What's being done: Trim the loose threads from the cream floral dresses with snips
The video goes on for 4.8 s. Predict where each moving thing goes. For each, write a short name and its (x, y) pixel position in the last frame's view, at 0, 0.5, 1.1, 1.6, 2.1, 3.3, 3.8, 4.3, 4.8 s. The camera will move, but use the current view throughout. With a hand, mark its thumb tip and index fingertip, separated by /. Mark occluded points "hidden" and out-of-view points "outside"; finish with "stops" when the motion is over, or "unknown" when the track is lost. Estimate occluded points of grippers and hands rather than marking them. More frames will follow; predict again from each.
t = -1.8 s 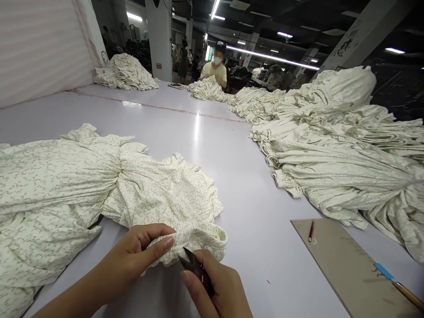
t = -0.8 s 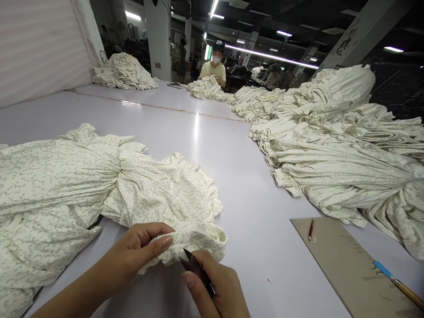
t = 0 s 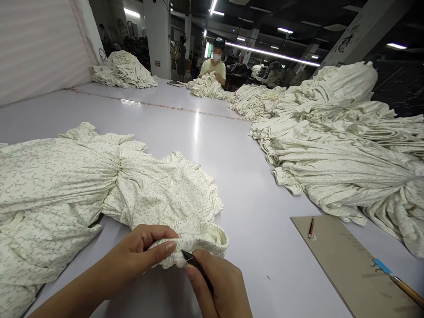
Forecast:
black thread snips: (197, 267) (195, 267) (195, 268) (212, 240) (187, 256) (190, 261) (194, 263) (273, 247) (260, 268)
cream floral dress: (166, 202) (166, 201) (166, 202) (165, 201) (164, 202) (164, 202) (165, 204) (174, 220) (174, 207)
left hand: (181, 242)/(179, 258) (181, 240)/(179, 258) (182, 242)/(180, 260) (158, 233)/(167, 225) (173, 231)/(175, 225) (161, 245)/(163, 248) (165, 255)/(172, 271) (138, 208)/(144, 199) (206, 220)/(202, 228)
right hand: (187, 267)/(187, 273) (185, 269)/(188, 273) (186, 269)/(187, 268) (198, 242)/(197, 245) (175, 260)/(174, 252) (179, 264)/(179, 266) (184, 261)/(184, 274) (254, 239)/(264, 256) (243, 257)/(243, 264)

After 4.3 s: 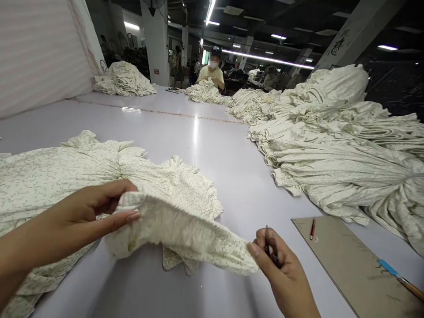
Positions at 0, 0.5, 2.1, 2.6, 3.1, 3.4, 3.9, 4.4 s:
black thread snips: (270, 248) (257, 270) hidden (238, 244) (182, 255) (171, 259) (200, 254) (214, 251)
cream floral dress: (172, 223) (172, 211) (160, 199) (161, 201) (131, 223) (144, 220) (153, 214) (156, 212)
left hand: (137, 211)/(143, 202) (204, 222)/(201, 230) (203, 227)/(212, 208) (186, 211)/(198, 223) (80, 186)/(89, 167) (107, 181)/(116, 179) (159, 249)/(171, 241) (170, 233)/(174, 242)
right hand: (252, 240)/(262, 258) (240, 259)/(242, 266) unknown

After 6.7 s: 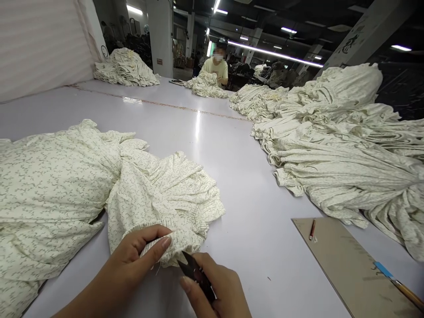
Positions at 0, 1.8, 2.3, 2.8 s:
black thread snips: hidden (180, 264) (181, 265) (268, 254)
cream floral dress: (161, 205) (159, 202) (159, 202) (175, 217)
left hand: (175, 236)/(177, 241) (168, 227)/(169, 228) (163, 226)/(161, 227) (170, 277)/(180, 206)

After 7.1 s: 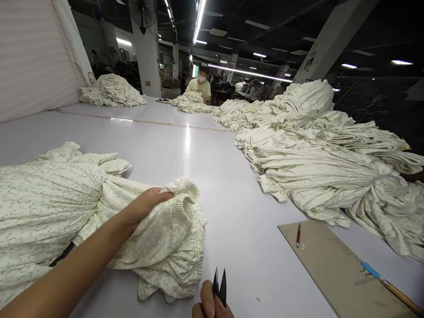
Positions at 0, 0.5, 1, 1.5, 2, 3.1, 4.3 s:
black thread snips: hidden hidden (168, 262) (175, 255) (161, 317) (162, 310) (143, 297)
cream floral dress: (158, 232) (145, 226) (124, 238) (133, 231) (133, 234) (133, 233) (133, 228)
left hand: (172, 191)/(174, 200) (176, 250)/(173, 262) (56, 231)/(65, 227) (142, 269)/(131, 293) (137, 269)/(121, 302) (140, 267)/(114, 302) (133, 268)/(130, 277)

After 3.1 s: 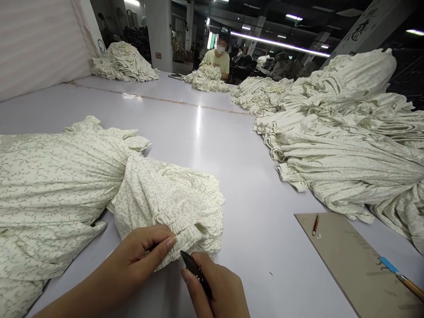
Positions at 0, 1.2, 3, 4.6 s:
black thread snips: (196, 272) (183, 261) (279, 278) (243, 249)
cream floral dress: (166, 206) (166, 201) (175, 204) (168, 202)
left hand: (178, 236)/(157, 261) (174, 237)/(170, 243) (204, 268)/(200, 259) unknown
right hand: (183, 269)/(184, 273) (171, 265)/(168, 262) (245, 255)/(256, 270) (230, 242)/(231, 251)

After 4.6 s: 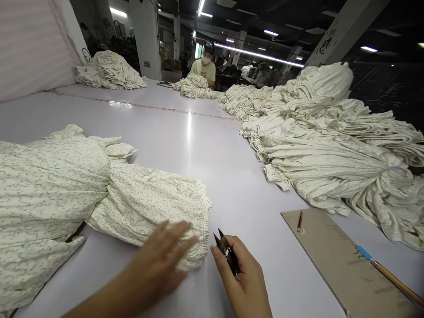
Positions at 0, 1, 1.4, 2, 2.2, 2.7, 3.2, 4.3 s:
black thread snips: (227, 252) (219, 243) (213, 239) (210, 243) (190, 267) (189, 253) (201, 271) (180, 286)
cream floral dress: (152, 210) (153, 211) (153, 214) (154, 217) (146, 232) (149, 214) stops
right hand: (214, 245)/(216, 255) (207, 238)/(209, 240) (203, 231)/(204, 240) (195, 234)/(198, 237) (173, 263)/(179, 263) (170, 254)/(176, 251) (183, 263)/(183, 272) (166, 290)/(173, 293)

